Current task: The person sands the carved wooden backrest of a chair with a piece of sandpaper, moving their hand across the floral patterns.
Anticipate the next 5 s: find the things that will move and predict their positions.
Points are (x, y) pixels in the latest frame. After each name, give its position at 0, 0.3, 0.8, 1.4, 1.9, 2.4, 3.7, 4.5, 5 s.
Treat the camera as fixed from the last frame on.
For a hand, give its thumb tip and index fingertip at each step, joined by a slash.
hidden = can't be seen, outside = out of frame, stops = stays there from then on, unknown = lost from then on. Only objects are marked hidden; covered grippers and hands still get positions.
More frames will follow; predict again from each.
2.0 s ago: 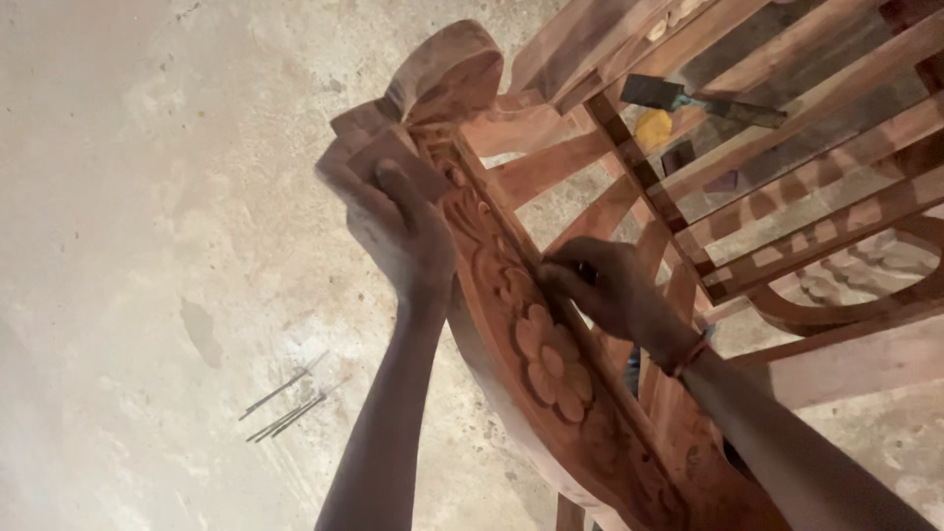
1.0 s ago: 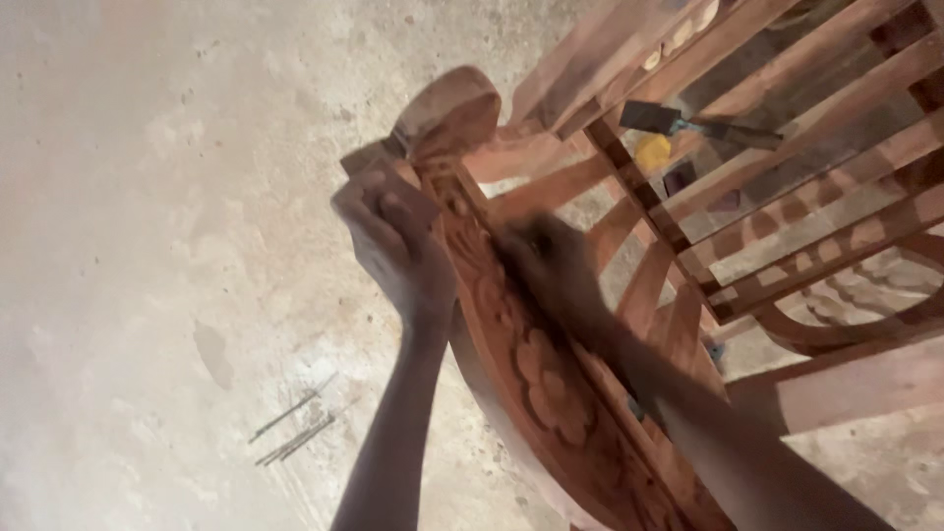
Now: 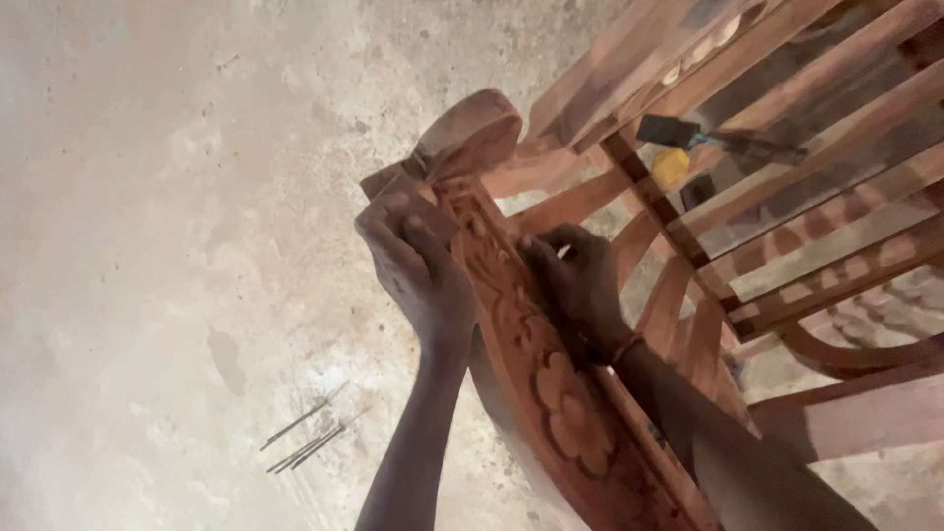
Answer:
folded brown sandpaper piece: (417, 214) (414, 219) (421, 212) (407, 188) (401, 198) (399, 198) (460, 225) (555, 218) (451, 174)
folded brown sandpaper piece: (525, 248) (496, 224) (506, 226) hidden hidden hidden (612, 258) (600, 252) (597, 274)
left hand: (402, 213)/(399, 199) (403, 216)/(399, 202) (407, 209)/(405, 197) (397, 189)/(394, 181) (387, 193)/(390, 189) (385, 194)/(384, 188) (466, 239)/(470, 216) (561, 246)/(560, 234) (468, 194)/(450, 198)
right hand: (524, 237)/(532, 248) (495, 220)/(501, 227) (495, 212)/(511, 235) (541, 281)/(566, 293) (537, 284)/(560, 291) (540, 288)/(562, 294) (593, 208)/(609, 222) (587, 211)/(566, 221) (589, 279)/(587, 248)

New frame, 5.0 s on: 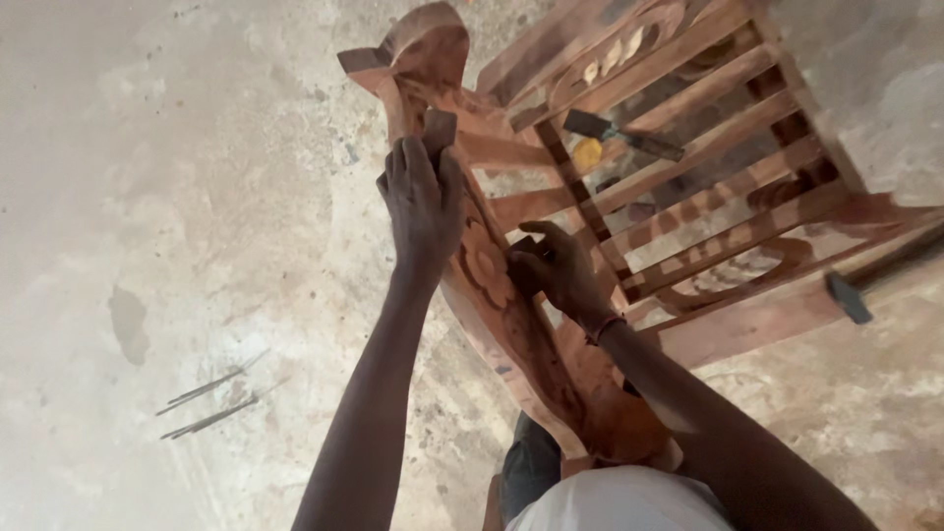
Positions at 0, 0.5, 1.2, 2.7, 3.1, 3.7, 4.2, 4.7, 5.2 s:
folded brown sandpaper piece: (438, 136) (447, 121) (438, 120) (432, 141) (434, 150) (421, 152) (427, 152) (432, 165) (400, 147)
folded brown sandpaper piece: (525, 255) (499, 201) (508, 242) (497, 224) (474, 201) (466, 195) (465, 150) (479, 191) (494, 137)
left hand: (447, 154)/(432, 155) (462, 136)/(444, 135) (453, 130)/(439, 133) (443, 153)/(432, 155) (448, 158)/(438, 157) (435, 161)/(429, 169) (440, 158)/(435, 165) (441, 170)/(435, 171) (415, 159)/(423, 152)
right hand: (518, 256)/(522, 235) (498, 197)/(503, 197) (502, 243)/(516, 252) (482, 213)/(487, 220) (471, 188)/(475, 197) (474, 196)/(479, 201) (462, 144)/(466, 159) (475, 165)/(484, 187) (500, 138)/(495, 133)

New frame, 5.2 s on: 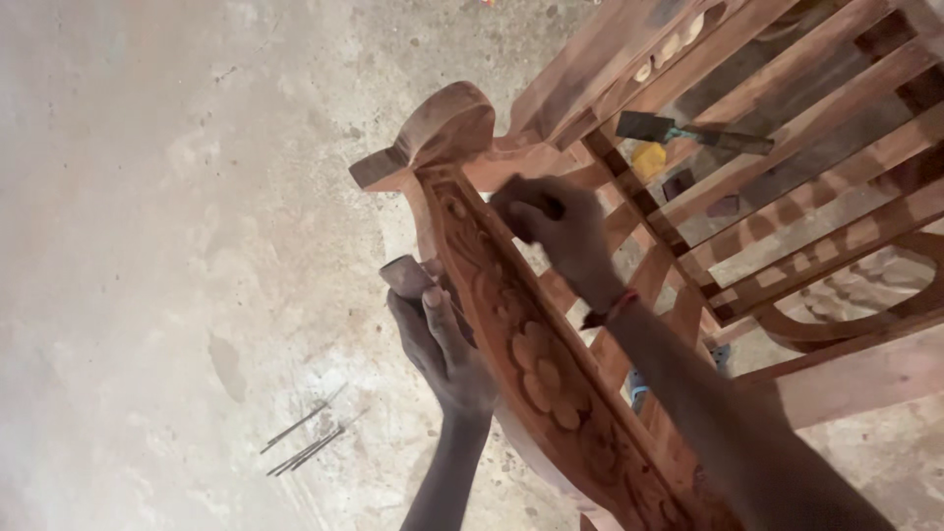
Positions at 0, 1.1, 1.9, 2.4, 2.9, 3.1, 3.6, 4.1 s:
folded brown sandpaper piece: (410, 280) (426, 278) (430, 284) (433, 262) (406, 287) (405, 282) (407, 270) (407, 305)
folded brown sandpaper piece: (510, 207) (473, 180) (457, 198) (462, 181) hidden hidden hidden hidden
left hand: (429, 294)/(436, 271) (446, 289)/(451, 272) (451, 293)/(455, 278) (454, 287)/(458, 276) (424, 288)/(428, 263) (426, 290)/(430, 262) (422, 279)/(426, 251) (411, 301)/(417, 270)
right hand: (517, 207)/(509, 201) (472, 178)/(474, 166) (468, 263)/(458, 225) (460, 218)/(461, 209) (477, 305)/(467, 276) (473, 273)/(459, 242) (477, 256)/(470, 235) (551, 321)/(521, 284)

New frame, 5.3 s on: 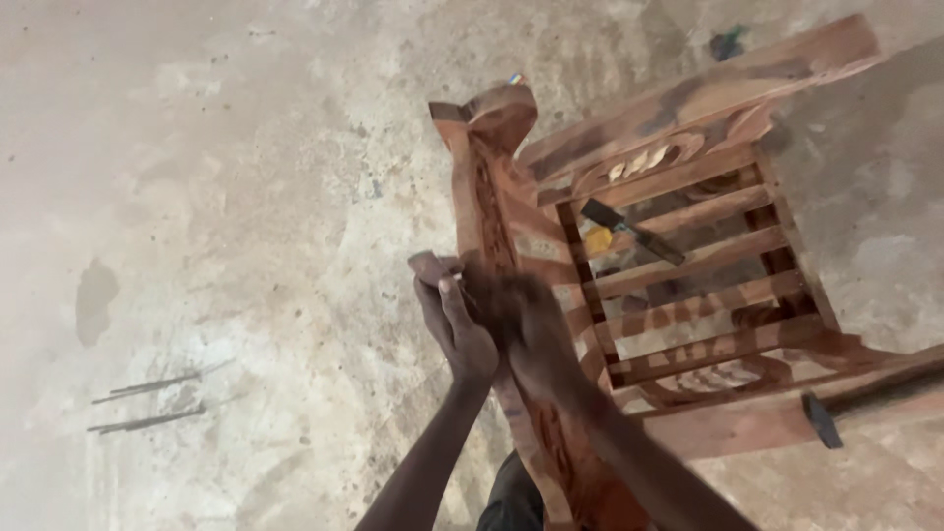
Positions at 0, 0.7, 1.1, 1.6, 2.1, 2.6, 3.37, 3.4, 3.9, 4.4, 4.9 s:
folded brown sandpaper piece: (429, 270) (439, 257) (451, 251) (471, 240) (467, 217) (455, 221) (463, 217) (462, 214) stops
left hand: (445, 280)/(457, 264) (456, 271)/(459, 263) (471, 268)/(458, 255) (487, 257)/(465, 241) (483, 235)/(469, 233) (477, 236)/(461, 226) (481, 233)/(463, 227) (481, 233)/(465, 229) (480, 231)/(461, 224) (469, 233)/(455, 230) (472, 232)/(454, 223)
right hand: (506, 315)/(502, 286) (537, 290)/(531, 270) (504, 305)/(497, 282) (520, 349)/(512, 313) (513, 326)/(501, 302) (508, 341)/(500, 306) (516, 349)/(511, 313) (514, 344)/(510, 309) (522, 361)/(516, 324) (521, 348)/(511, 316) (529, 367)/(518, 329)

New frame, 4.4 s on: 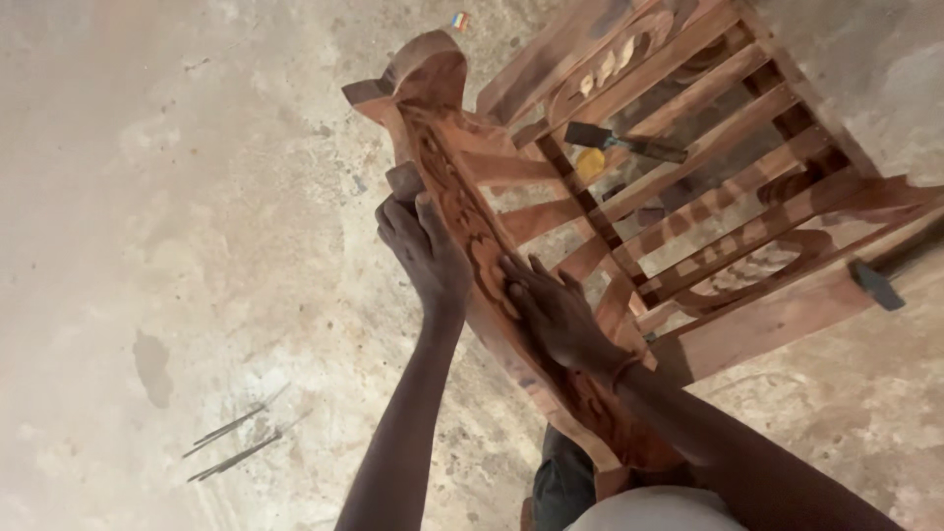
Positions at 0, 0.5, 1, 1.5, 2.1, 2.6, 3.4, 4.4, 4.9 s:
right hand: (521, 295)/(507, 266) (534, 311)/(516, 277) (537, 310)/(522, 277) (534, 309)/(520, 273) (495, 276)/(480, 248) (499, 270)/(481, 245) (532, 264)/(515, 253) (468, 242)/(453, 207) (471, 265)/(455, 227)

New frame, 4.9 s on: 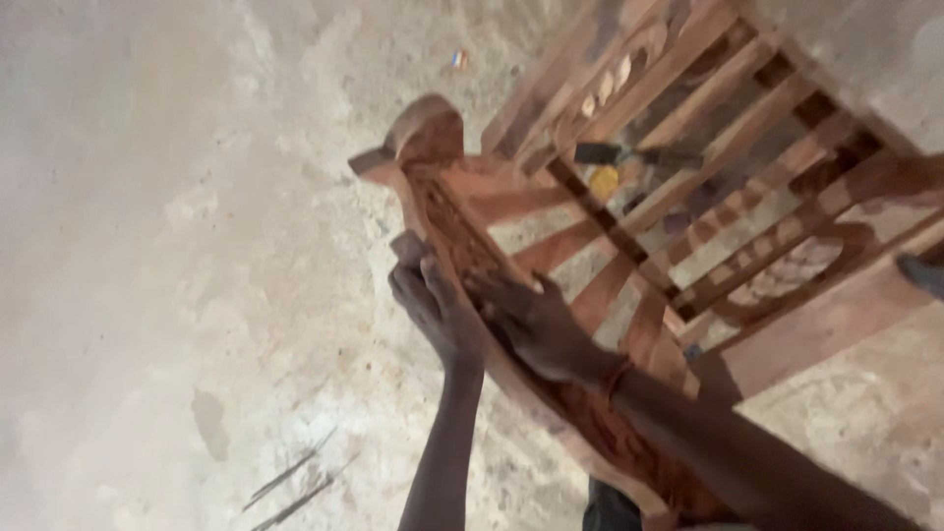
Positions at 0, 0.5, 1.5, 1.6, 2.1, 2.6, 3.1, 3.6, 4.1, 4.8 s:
folded brown sandpaper piece: (409, 249) (414, 249) (420, 257) (421, 253) (423, 254) (426, 256) (425, 255) (424, 252) (428, 265) (420, 251)
folded brown sandpaper piece: hidden hidden (442, 202) (441, 197) (470, 237) (466, 201) (458, 216) (451, 201) (462, 218) (452, 200)
right hand: (487, 313)/(467, 277) (466, 251)/(451, 232) (452, 230)/(447, 226) (454, 230)/(446, 220) (476, 233)/(469, 238) (470, 207)/(466, 194) (459, 223)/(449, 208) (451, 207)/(441, 197) (461, 221)/(472, 223) (450, 207)/(455, 207)

